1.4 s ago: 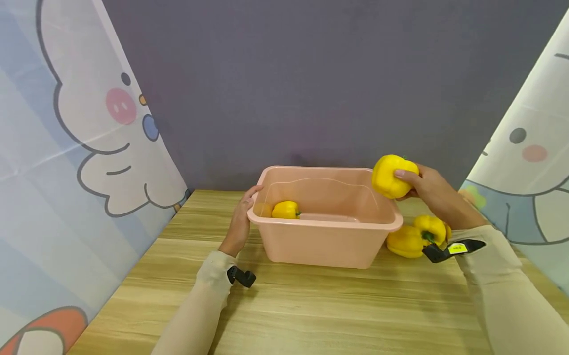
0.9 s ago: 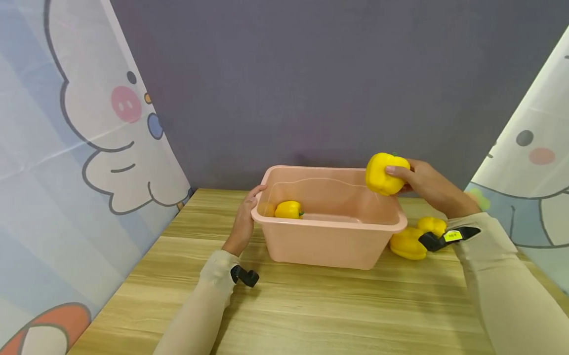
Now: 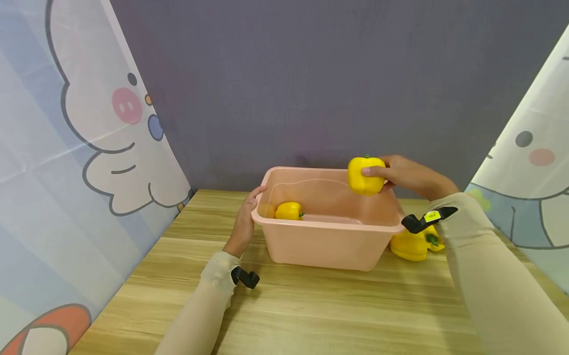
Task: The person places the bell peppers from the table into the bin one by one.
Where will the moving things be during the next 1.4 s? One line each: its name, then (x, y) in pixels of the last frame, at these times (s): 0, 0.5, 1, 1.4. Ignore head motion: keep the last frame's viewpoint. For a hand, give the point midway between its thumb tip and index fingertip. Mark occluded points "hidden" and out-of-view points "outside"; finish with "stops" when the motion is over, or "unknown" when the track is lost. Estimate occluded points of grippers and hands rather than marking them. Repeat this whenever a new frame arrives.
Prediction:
yellow bell pepper: (366, 176) (351, 180) (341, 176) hidden
right hand: (368, 176) (353, 181) (340, 176) unknown

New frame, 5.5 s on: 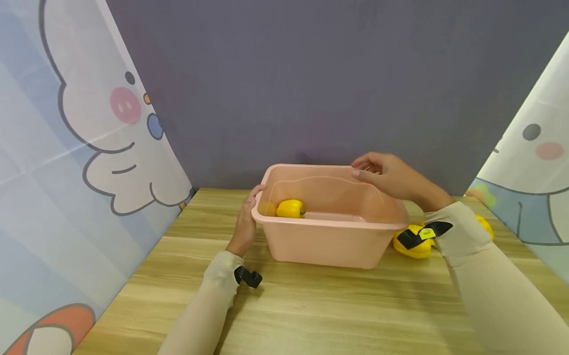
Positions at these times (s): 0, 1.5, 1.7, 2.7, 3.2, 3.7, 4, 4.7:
yellow bell pepper: (485, 228) (485, 228) (485, 228) (485, 228) (485, 228) (485, 228) (473, 229) (471, 228)
right hand: (355, 171) (423, 203) (426, 208) (467, 204) (476, 216) (478, 224) (474, 226) (471, 227)

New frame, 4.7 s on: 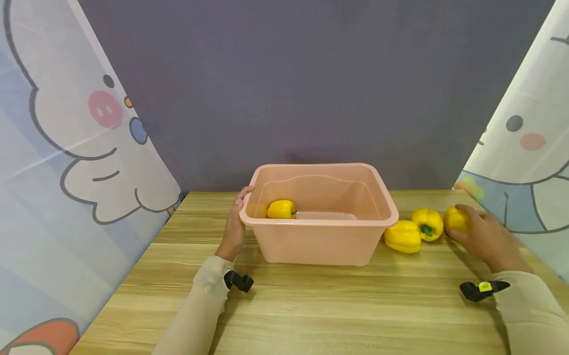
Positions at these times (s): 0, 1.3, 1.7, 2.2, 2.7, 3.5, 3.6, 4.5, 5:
yellow bell pepper: (456, 221) (458, 216) (458, 208) (454, 200) (444, 194) (426, 189) (424, 189) (417, 187) (406, 179)
right hand: (460, 220) (458, 216) (457, 208) (451, 201) (443, 195) (424, 194) (423, 193) (416, 190) (405, 183)

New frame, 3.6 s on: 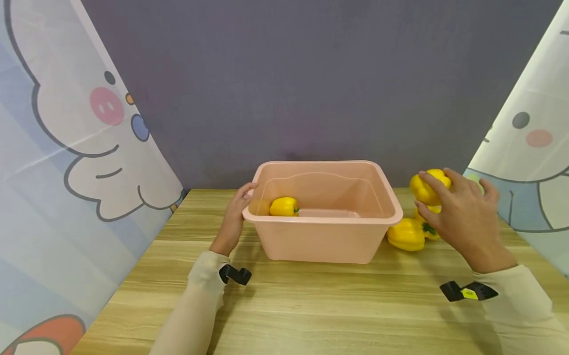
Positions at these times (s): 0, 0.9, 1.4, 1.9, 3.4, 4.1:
yellow bell pepper: (429, 187) (423, 185) (412, 177) (395, 170) (351, 158) hidden
right hand: (427, 192) (421, 189) (410, 182) (391, 175) (347, 164) unknown

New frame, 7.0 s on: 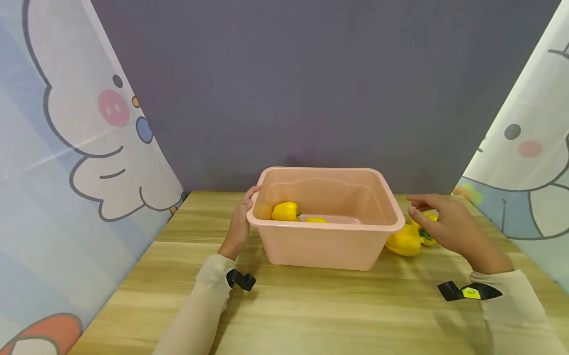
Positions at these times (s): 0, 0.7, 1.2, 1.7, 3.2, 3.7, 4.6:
yellow bell pepper: (404, 241) (404, 241) (403, 239) (402, 240) (413, 225) (416, 220) (420, 215)
right hand: (415, 208) (405, 229) (406, 237) (407, 242) (421, 229) (423, 226) (425, 220)

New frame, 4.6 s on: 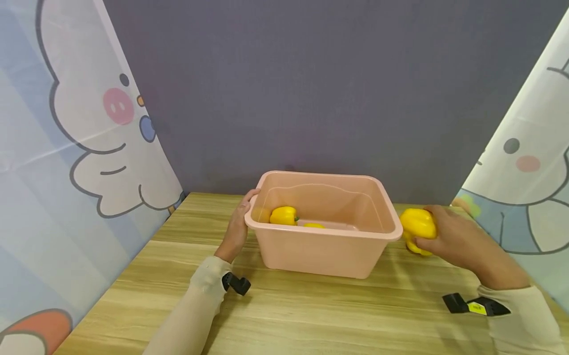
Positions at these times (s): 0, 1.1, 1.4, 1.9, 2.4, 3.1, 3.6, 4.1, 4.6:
yellow bell pepper: (418, 223) (417, 211) (418, 206) (417, 203) (402, 195) (378, 178) (366, 184) (356, 185) hidden
right hand: (422, 228) (424, 213) (426, 205) (426, 200) (410, 191) (381, 171) (363, 178) (350, 181) unknown

